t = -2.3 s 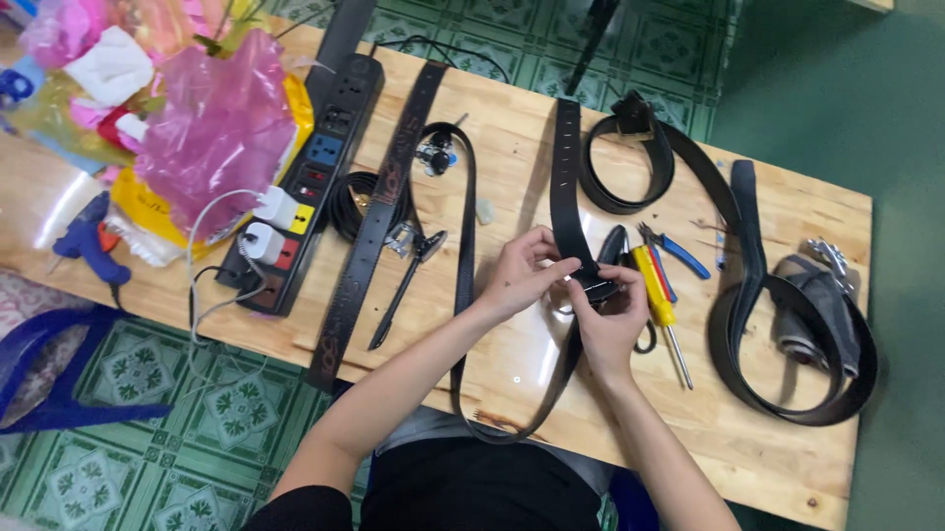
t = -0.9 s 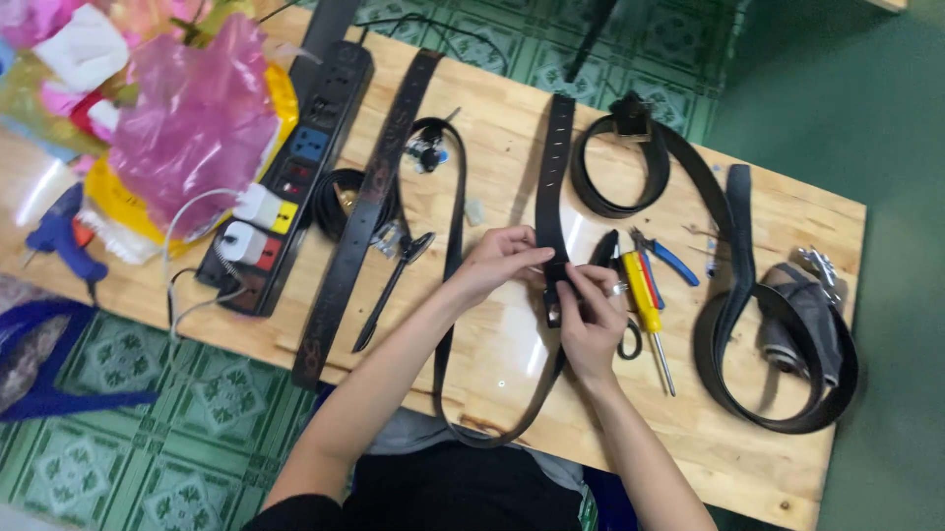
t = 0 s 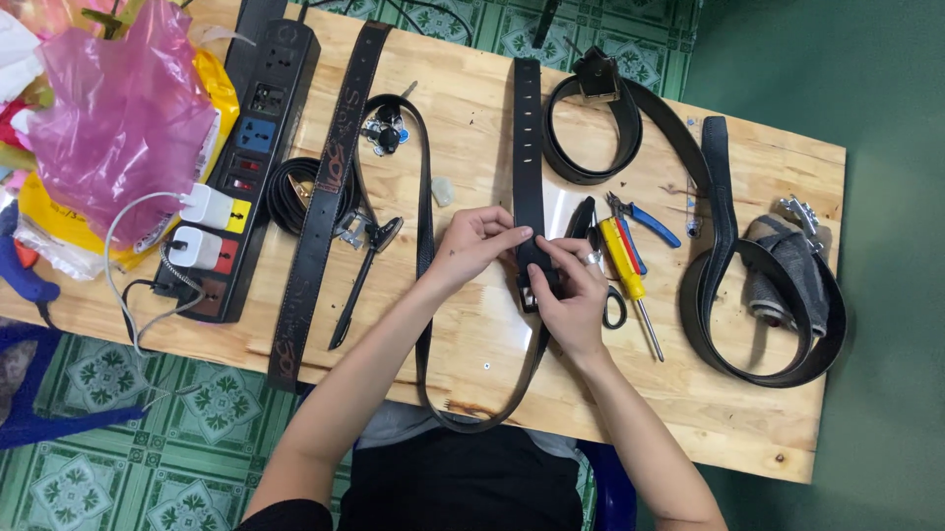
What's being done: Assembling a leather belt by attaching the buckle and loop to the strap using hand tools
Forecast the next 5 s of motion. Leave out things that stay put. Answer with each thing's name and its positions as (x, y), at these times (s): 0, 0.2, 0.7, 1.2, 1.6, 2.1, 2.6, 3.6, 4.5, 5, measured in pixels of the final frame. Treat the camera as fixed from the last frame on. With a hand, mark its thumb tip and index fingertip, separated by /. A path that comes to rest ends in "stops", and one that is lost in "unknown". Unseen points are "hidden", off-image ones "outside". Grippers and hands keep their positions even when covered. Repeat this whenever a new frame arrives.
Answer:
black leather belt with metal buckle: (532, 248) (533, 248) (534, 251) (527, 248) (518, 244) (520, 255) (539, 269) (554, 254) (552, 256) (544, 267)
left hand: (527, 232)/(521, 233) (528, 234)/(521, 236) (530, 241)/(523, 234) (535, 259)/(524, 234) (524, 254)/(525, 223) (524, 267)/(518, 231) (531, 295)/(522, 256) (556, 274)/(543, 248) (549, 276)/(540, 247) (546, 295)/(548, 248)
right hand: (534, 263)/(541, 237) (534, 263)/(542, 236) (535, 263)/(543, 236) (527, 266)/(535, 239) (530, 269)/(532, 249) (527, 276)/(527, 256) (570, 262)/(563, 252) (570, 240)/(572, 231) (572, 243)/(573, 242) (566, 246)/(559, 246)

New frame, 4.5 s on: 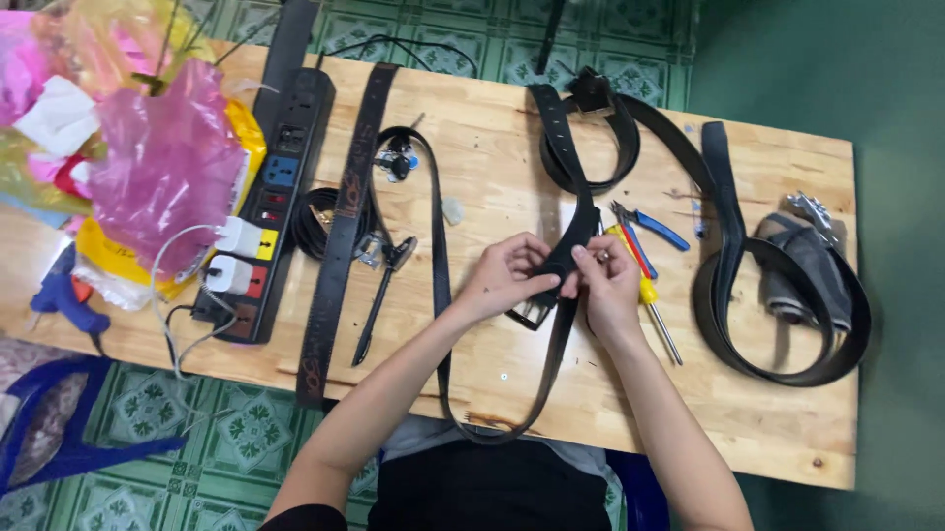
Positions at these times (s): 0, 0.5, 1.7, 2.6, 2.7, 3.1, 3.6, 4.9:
black leather belt with metal buckle: (561, 263) (554, 273) (550, 266) (540, 255) (544, 257) (546, 256) (544, 257) (536, 253)
left hand: (559, 281)/(549, 254) (557, 300)/(556, 255) (555, 288)/(559, 268) (547, 264)/(551, 241) (549, 263)/(548, 240) (549, 266)/(551, 245) (546, 262)/(520, 242) (542, 260)/(526, 207)
right hand: (580, 249)/(581, 248) (573, 252)/(567, 252) (573, 259)/(569, 253) (565, 260)/(560, 252) (562, 266)/(560, 255) (555, 272)/(558, 258) (554, 273)/(547, 258) (555, 270)/(557, 247)

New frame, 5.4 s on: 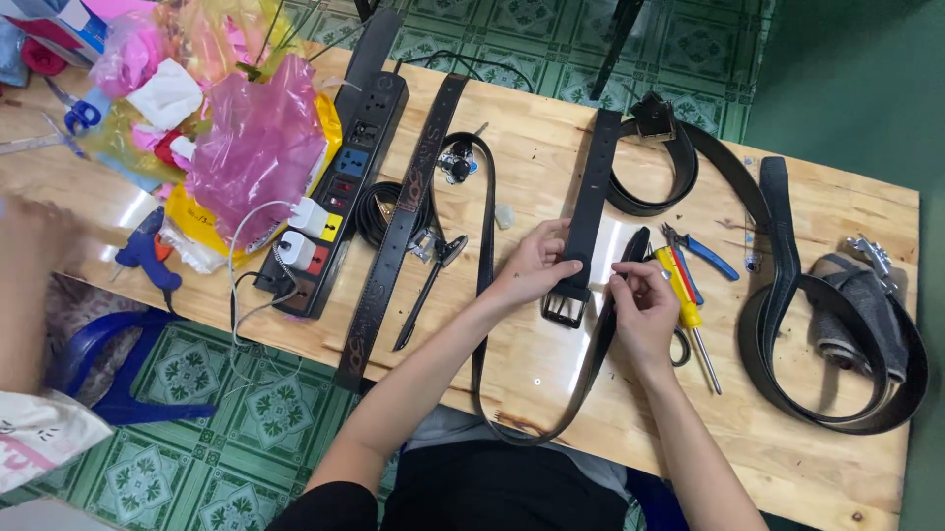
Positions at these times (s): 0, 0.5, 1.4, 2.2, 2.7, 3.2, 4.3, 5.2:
yellow and red screwdriver: (688, 313) (688, 313) (688, 313) (688, 313) (686, 288) (709, 278) (939, 400) (834, 290)
left hand: (584, 269)/(578, 219) (573, 269)/(577, 256) (587, 261)/(597, 242) (584, 275)/(599, 241) (582, 274)/(598, 243) (578, 280)/(591, 243) (590, 274)/(604, 249) (583, 277)/(597, 244)
right hand: (613, 276)/(614, 265) (675, 271)/(667, 274) (734, 278)/(727, 280) (687, 266)/(693, 259) (665, 278)/(685, 256) (694, 279)/(716, 255) outside (731, 211)/(711, 181)

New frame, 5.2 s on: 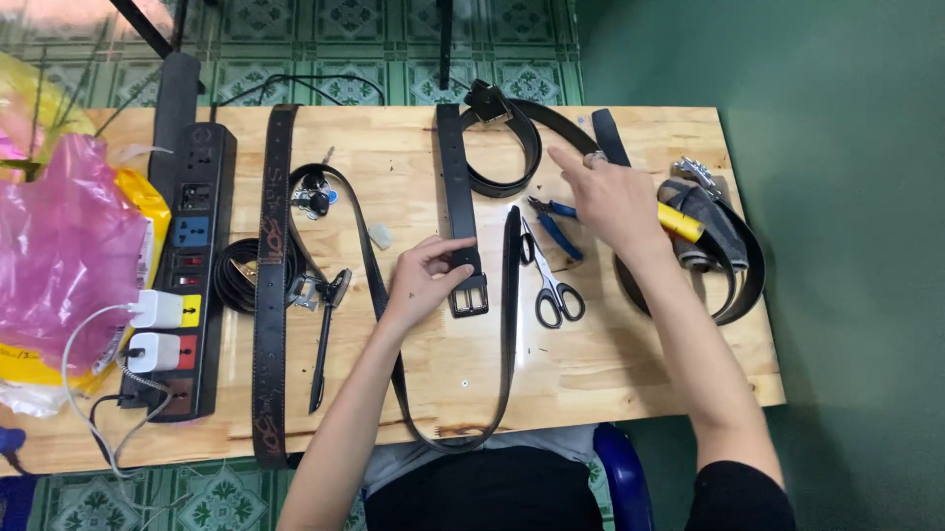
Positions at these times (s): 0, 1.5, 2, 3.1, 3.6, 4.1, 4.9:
yellow and red screwdriver: (667, 218) (651, 215) (651, 220) (577, 305) (579, 312) (582, 309) (556, 288)
right hand: (573, 174)/(547, 151) (554, 190)/(539, 184) (550, 190)/(539, 182) (493, 263)/(478, 260) (492, 266)/(480, 262) (495, 272)/(494, 268) (479, 262)/(484, 260)

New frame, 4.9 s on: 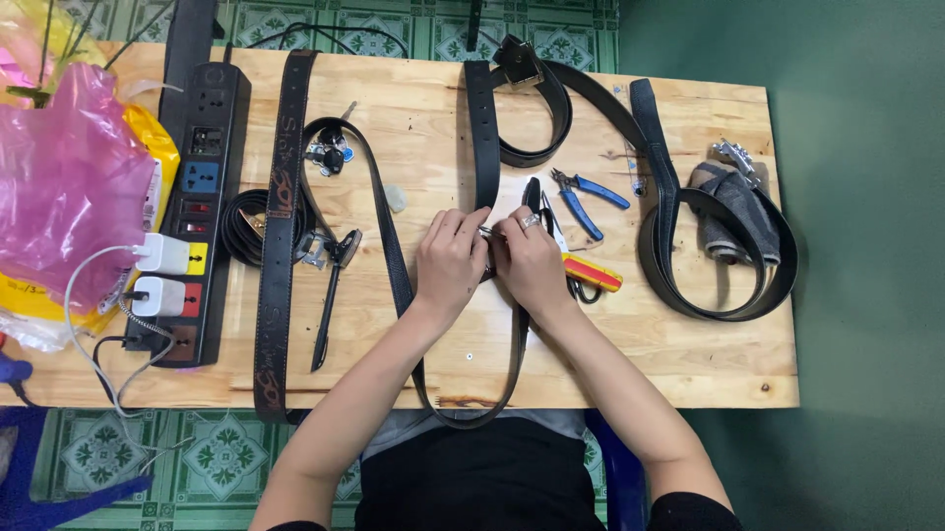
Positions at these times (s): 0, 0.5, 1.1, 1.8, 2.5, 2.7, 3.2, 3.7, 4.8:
black leather belt with metal buckle: (486, 226) (481, 223) (483, 218) (452, 221) (459, 219) (461, 216) (470, 214) (474, 224) (466, 218)
yellow and red screwdriver: (573, 267) (575, 275) (602, 265) (557, 182) (446, 182) (463, 183) (506, 183) (490, 184) (474, 190)
left hand: (471, 231)/(488, 211) (471, 227)/(472, 185) (471, 229)/(484, 231) (455, 227)/(456, 219) (467, 223)/(458, 201) (474, 223)/(462, 199) (484, 220)/(468, 196) (485, 234)/(473, 208) (480, 225)/(470, 201)
right hand: (495, 233)/(500, 231) (491, 231)/(493, 231) (504, 226)/(502, 223) (523, 195)/(501, 191) (431, 193)/(426, 165) (453, 191)/(441, 163) (488, 197)/(497, 166) (491, 184)/(458, 156) (489, 174)/(456, 134)

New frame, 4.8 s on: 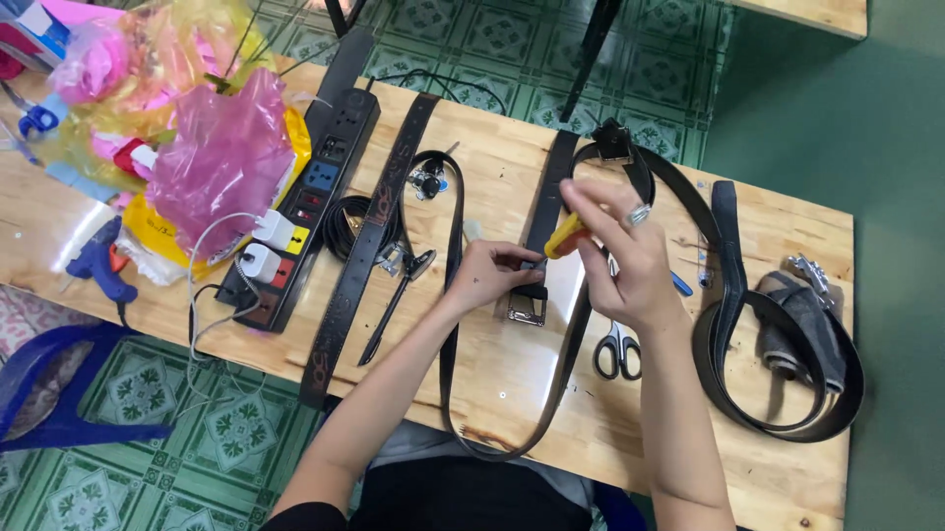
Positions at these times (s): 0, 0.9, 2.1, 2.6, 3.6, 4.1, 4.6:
right hand: (579, 230)/(560, 191) (557, 237)/(545, 205) (563, 233)/(551, 204) (561, 227)/(567, 201) (564, 237)/(550, 192) (564, 243)/(555, 201) (550, 239)/(545, 205)

